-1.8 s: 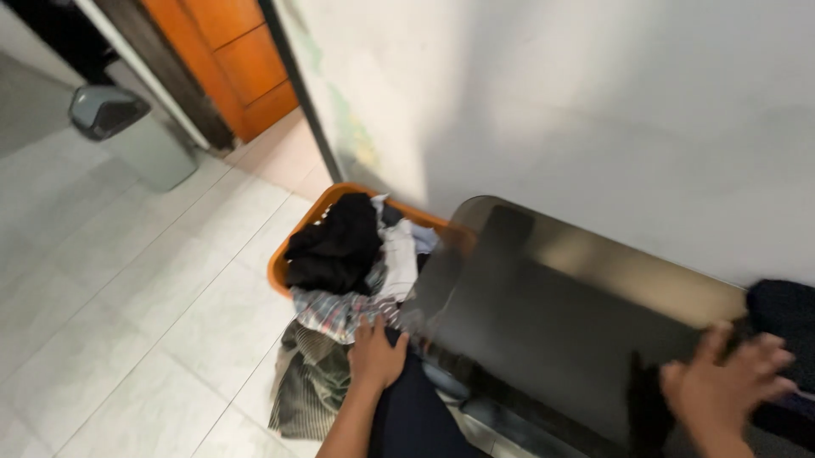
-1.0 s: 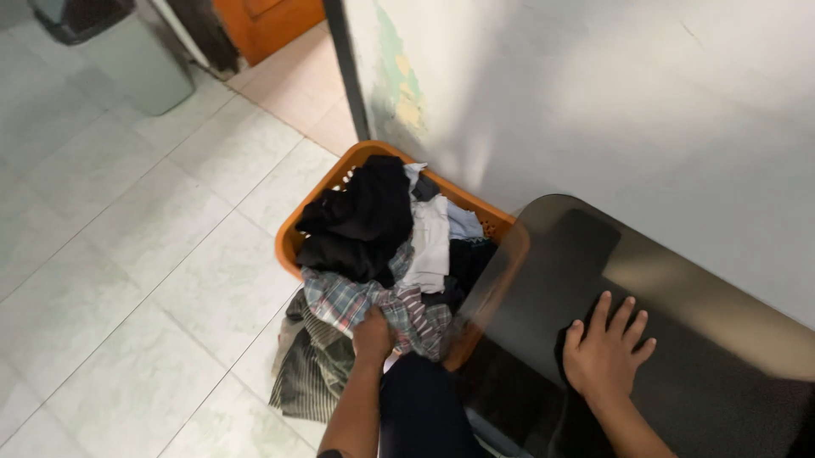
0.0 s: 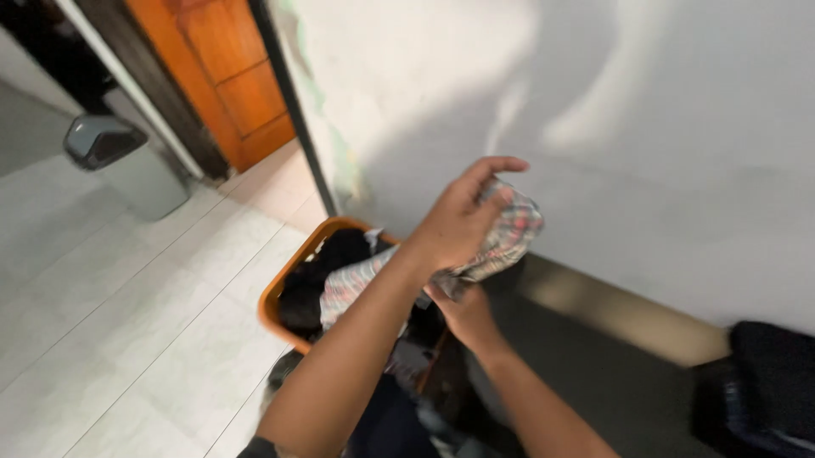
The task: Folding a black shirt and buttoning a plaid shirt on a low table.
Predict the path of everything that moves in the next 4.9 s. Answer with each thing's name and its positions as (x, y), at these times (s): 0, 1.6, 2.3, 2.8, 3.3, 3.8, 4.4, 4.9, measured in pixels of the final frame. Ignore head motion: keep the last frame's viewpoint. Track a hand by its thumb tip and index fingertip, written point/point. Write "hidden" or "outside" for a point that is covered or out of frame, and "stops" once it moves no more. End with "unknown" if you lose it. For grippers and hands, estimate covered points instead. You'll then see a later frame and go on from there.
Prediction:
blue and pink plaid shirt: (469, 261) (639, 344) (549, 352) (548, 353) (540, 347) (538, 348) (539, 349) (549, 346)
left hand: (506, 191)/(519, 165) (526, 245)/(540, 239) (511, 341)/(485, 317) (473, 287)/(466, 291) (450, 332)/(438, 335) (494, 353)/(479, 329) (509, 374)/(507, 354) (532, 350)/(537, 347)
right hand: (434, 289)/(444, 280) outside (596, 370)/(601, 368) (541, 384)/(548, 371) (541, 381)/(546, 375) (538, 383)/(542, 381) (544, 386)/(543, 384) (546, 383)/(545, 384)

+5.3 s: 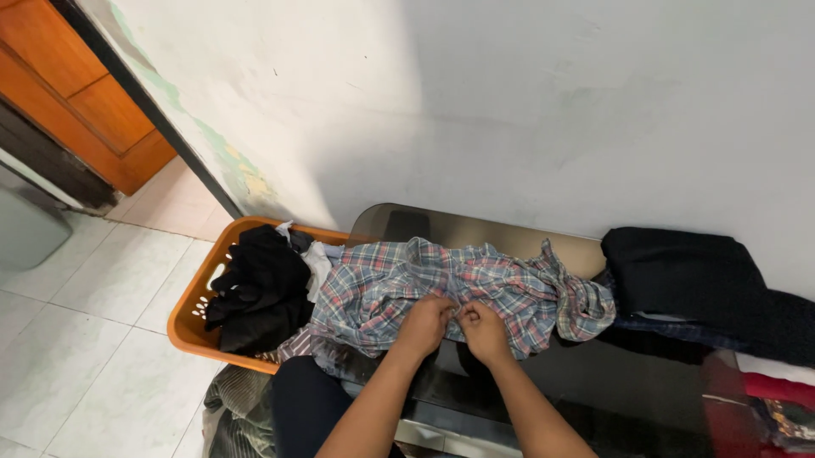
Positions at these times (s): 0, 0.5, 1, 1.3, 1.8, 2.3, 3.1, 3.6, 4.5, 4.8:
left hand: (448, 311)/(453, 303) (450, 314)/(445, 303) (416, 301)/(410, 298) (418, 277)/(409, 272) (435, 280)/(425, 269) (432, 282)/(430, 277) (439, 300)/(439, 280) (442, 299)/(437, 277) (443, 294)/(443, 285) (447, 290)/(449, 286)
right hand: (461, 317)/(460, 315) (463, 316)/(461, 316) (457, 324)/(458, 313) (474, 300)/(473, 300) (487, 270)/(483, 269) (466, 292)/(464, 288) (469, 292)/(470, 297) (477, 294)/(471, 298) (470, 290)/(469, 295) (460, 293)/(462, 293)

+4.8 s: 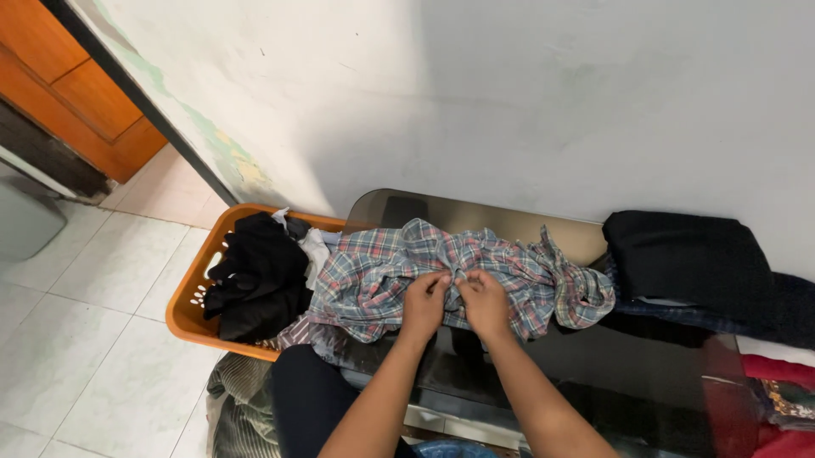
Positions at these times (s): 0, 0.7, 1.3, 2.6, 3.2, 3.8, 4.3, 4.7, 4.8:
right hand: (458, 280)/(461, 279) (465, 282)/(470, 273) (479, 266)/(478, 271) (468, 285)/(464, 292) (477, 280)/(472, 287) (479, 272)/(483, 268) (460, 284)/(466, 277) stops

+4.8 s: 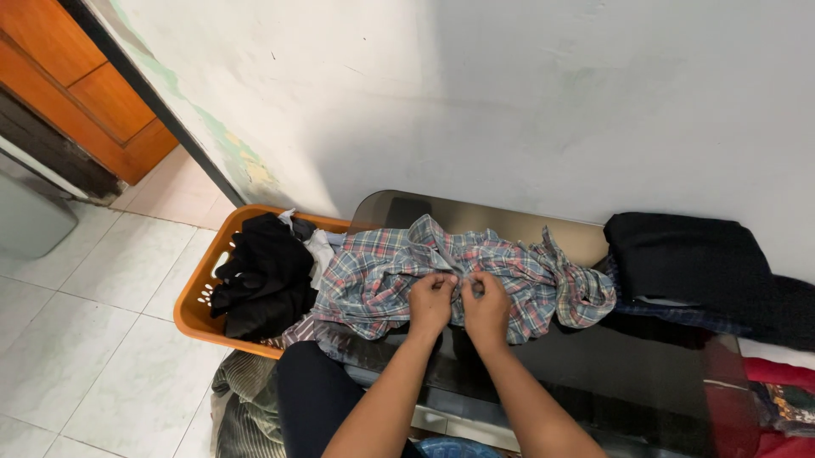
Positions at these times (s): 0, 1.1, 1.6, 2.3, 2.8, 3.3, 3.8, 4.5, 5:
right hand: (465, 281)/(472, 276) (511, 263)/(505, 266) (487, 290)/(491, 293) (473, 285)/(469, 284) (467, 282)/(469, 280) (464, 285)/(472, 280) (456, 291)/(461, 289) (458, 288)/(459, 286) (456, 284)/(457, 281)

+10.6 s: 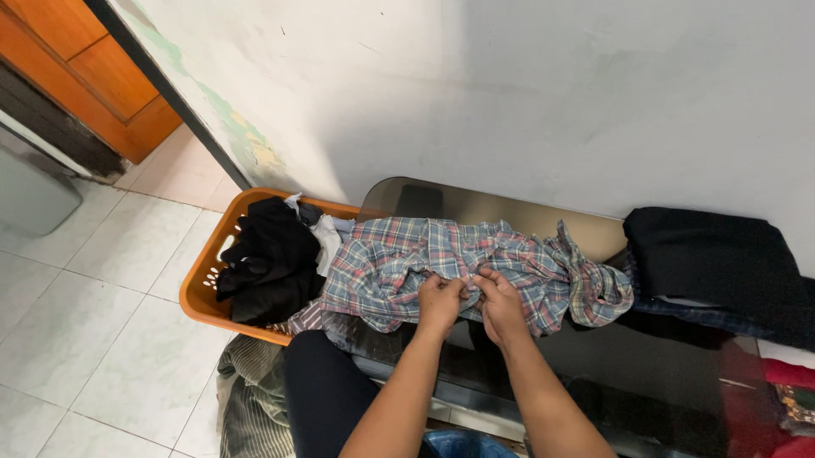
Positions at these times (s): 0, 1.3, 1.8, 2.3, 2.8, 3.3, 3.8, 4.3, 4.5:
left hand: (463, 279)/(460, 284) (446, 244)/(443, 230) (426, 265)/(418, 260) (444, 287)/(439, 287) (456, 294)/(448, 296) (456, 296)/(459, 297) stops
right hand: (478, 279)/(480, 272) (496, 278)/(500, 258) (491, 264)/(492, 270) (485, 283)/(484, 283) (476, 300)/(480, 294) (467, 301)/(467, 294) stops

